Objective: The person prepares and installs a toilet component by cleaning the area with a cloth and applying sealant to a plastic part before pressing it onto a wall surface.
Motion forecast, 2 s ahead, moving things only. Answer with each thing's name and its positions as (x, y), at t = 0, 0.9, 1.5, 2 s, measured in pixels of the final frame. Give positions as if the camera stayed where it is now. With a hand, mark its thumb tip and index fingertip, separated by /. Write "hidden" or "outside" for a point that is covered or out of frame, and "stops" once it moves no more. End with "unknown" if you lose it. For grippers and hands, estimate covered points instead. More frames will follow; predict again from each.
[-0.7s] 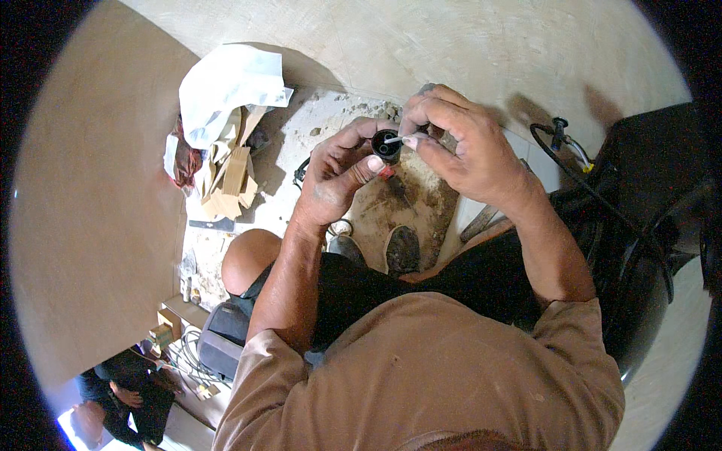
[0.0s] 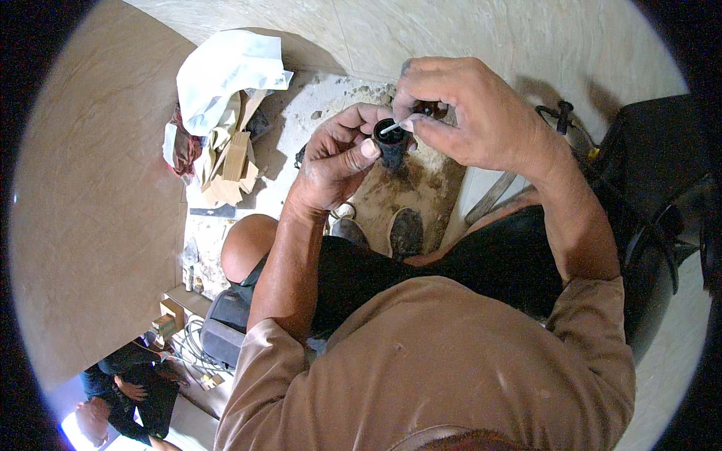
black cylindrical plastic fitting: (390, 139) (388, 139) (388, 138) (375, 173)
small silver screw: (391, 129) (387, 128) (387, 127) (505, 24)
left hand: (379, 145)/(394, 120) (375, 143)/(392, 112) (379, 144)/(391, 112) (369, 183)/(373, 154)
right hand: (417, 124)/(417, 108) (413, 120)/(415, 105) (414, 122)/(416, 110) (512, 25)/(510, 18)

